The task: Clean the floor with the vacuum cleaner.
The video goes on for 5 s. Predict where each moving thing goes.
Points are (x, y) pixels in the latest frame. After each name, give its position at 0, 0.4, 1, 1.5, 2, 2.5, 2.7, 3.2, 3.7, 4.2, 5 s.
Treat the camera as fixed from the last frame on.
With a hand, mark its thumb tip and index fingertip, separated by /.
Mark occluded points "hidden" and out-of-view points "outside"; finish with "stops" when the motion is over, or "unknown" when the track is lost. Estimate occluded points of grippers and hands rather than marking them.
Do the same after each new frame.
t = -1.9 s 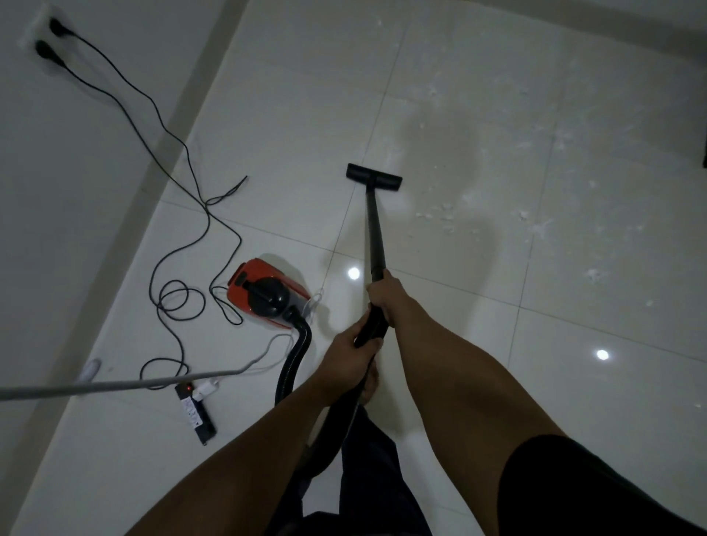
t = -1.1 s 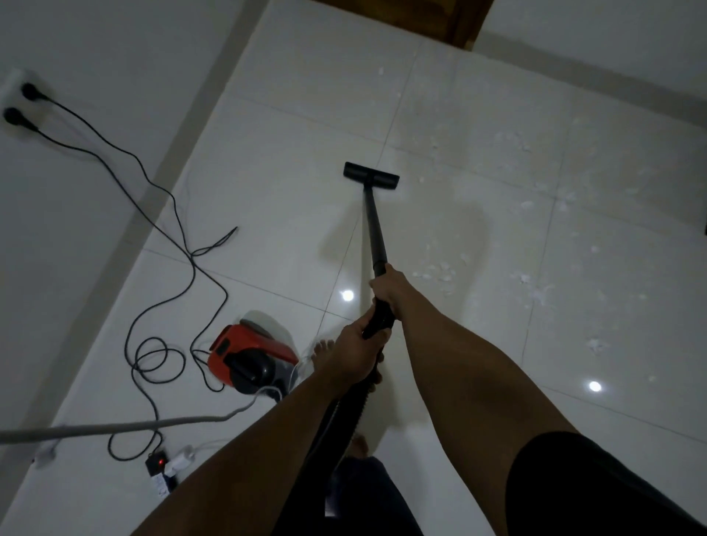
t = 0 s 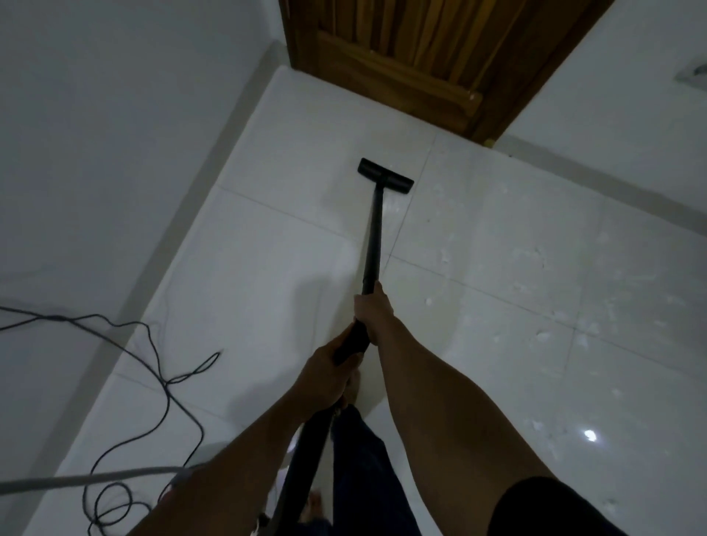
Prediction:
black vacuum wand with floor nozzle: (372, 260) (384, 197) (400, 168) (413, 168) (408, 179) (402, 276) (393, 378) outside outside outside outside
red and black vacuum canister: (190, 475) (190, 475) (190, 475) (190, 475) (190, 475) (190, 475) (190, 475) outside outside outside outside
left hand: (360, 348)/(360, 317) (372, 267)/(373, 240) (381, 230)/(381, 214) (398, 232)/(396, 213) (389, 250)/(389, 230) (366, 387)/(368, 350) (345, 523)/(353, 471) outside outside outside outside
right hand: (359, 297)/(376, 278) (371, 233)/(388, 220) (387, 199)/(403, 188) (400, 204)/(417, 190) (394, 210)/(412, 199) (377, 314)/(404, 293) (365, 405)/(397, 375) outside outside outside outside

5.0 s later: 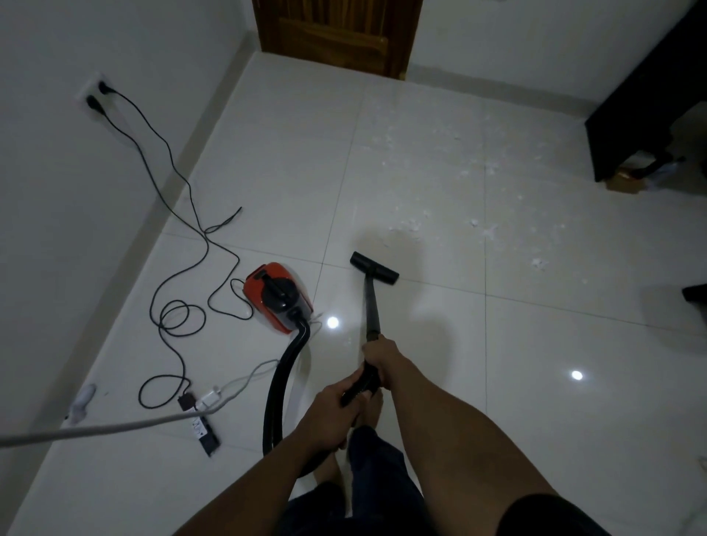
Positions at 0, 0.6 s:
black vacuum wand with floor nozzle: (372, 320) (400, 260)
red and black vacuum canister: (277, 296) (313, 252)
left hand: (368, 388)/(373, 359) (405, 310)/(409, 295)
right hand: (367, 348)/(373, 344) (395, 299)/(402, 287)

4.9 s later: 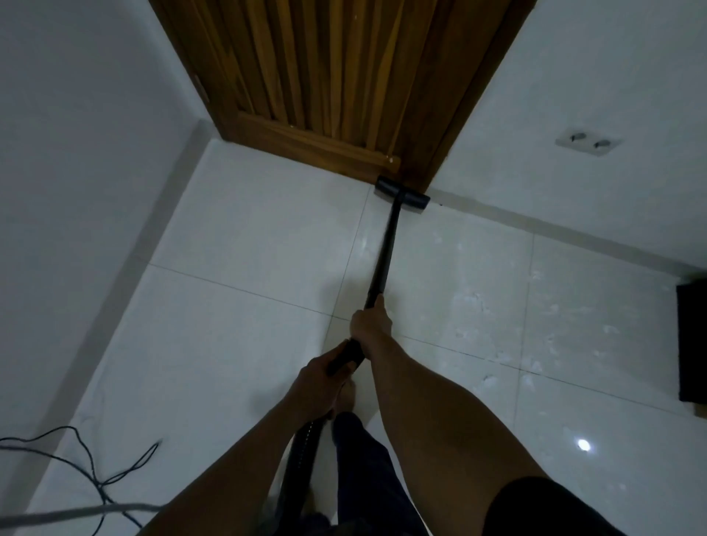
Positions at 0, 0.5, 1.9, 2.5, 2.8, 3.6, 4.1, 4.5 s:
black vacuum wand with floor nozzle: (380, 276) (373, 471) outside outside outside outside outside outside
left hand: (354, 357)/(352, 338) outside outside outside outside outside outside outside
right hand: (363, 318)/(385, 292) (352, 503)/(381, 455) outside outside outside outside outside outside

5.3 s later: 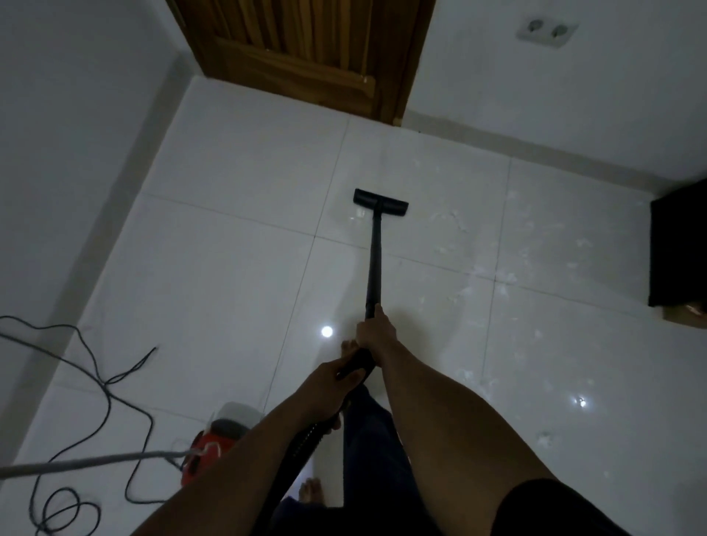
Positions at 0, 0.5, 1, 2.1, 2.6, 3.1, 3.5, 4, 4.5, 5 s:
black vacuum wand with floor nozzle: (373, 285) (396, 189) (403, 160) (369, 362) outside outside outside outside outside outside
red and black vacuum canister: (213, 450) (213, 450) (213, 450) outside outside outside outside (245, 473) stops
left hand: (364, 366)/(360, 350) (387, 243)/(384, 235) (403, 216)/(396, 205) (353, 501)/(358, 469) outside outside outside outside outside outside
right hand: (364, 330)/(379, 301) (384, 232)/(400, 214) (395, 196)/(407, 181) (356, 395)/(379, 363) outside outside outside outside outside outside

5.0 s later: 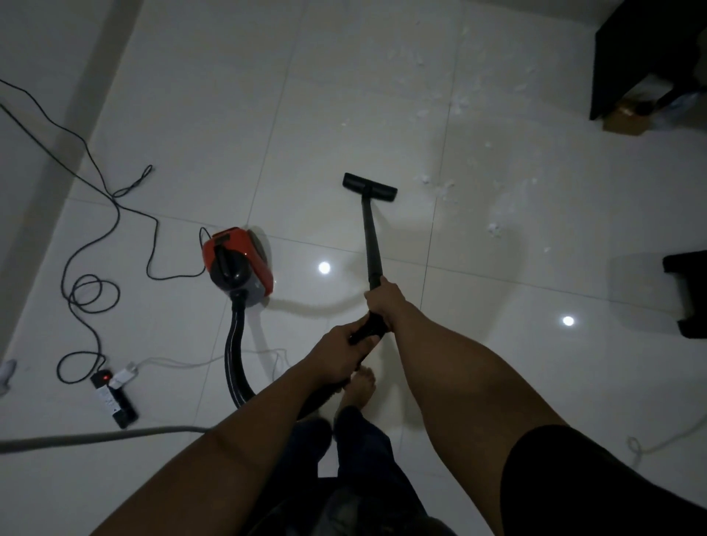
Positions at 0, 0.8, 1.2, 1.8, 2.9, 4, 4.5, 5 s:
black vacuum wand with floor nozzle: (373, 263) (368, 117) (373, 50) outside outside outside outside (393, 17)
red and black vacuum canister: (237, 265) (237, 265) (237, 265) (237, 265) (237, 265) (237, 265) (237, 265) (265, 222)
left hand: (378, 332)/(381, 315) (365, 150)/(366, 148) (371, 71)/(368, 73) (377, 3)/(375, 13) outside outside outside (377, 86)/(378, 65)
right hand: (369, 295)/(380, 280) (363, 160)/(376, 154) (370, 97)/(381, 93) (378, 28)/(386, 18) outside outside outside (380, 68)/(397, 57)

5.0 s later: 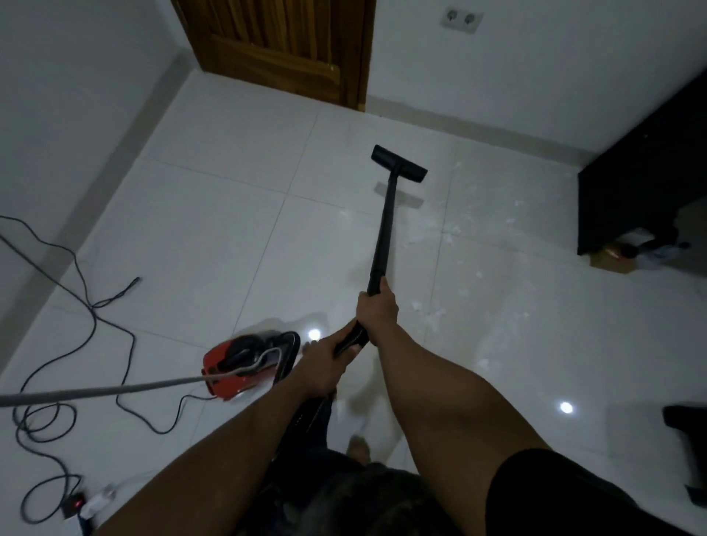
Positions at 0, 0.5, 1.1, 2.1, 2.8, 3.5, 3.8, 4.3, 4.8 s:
black vacuum wand with floor nozzle: (381, 256) (391, 439) outside outside (410, 495) (426, 361) (413, 310) (410, 249) (431, 180)
red and black vacuum canister: (243, 366) (244, 470) outside (250, 401) stops
left hand: (359, 342)/(362, 313) outside/(376, 533) outside outside outside (431, 445)/(427, 432) (411, 382)/(411, 378) (406, 297)/(403, 296) (423, 214)/(422, 212)
right hand: (366, 293)/(385, 275) (376, 472)/(396, 439) outside outside (394, 530)/(410, 500) (414, 393)/(427, 373) (402, 339)/(416, 324) (398, 276)/(412, 265) (418, 210)/(422, 205)

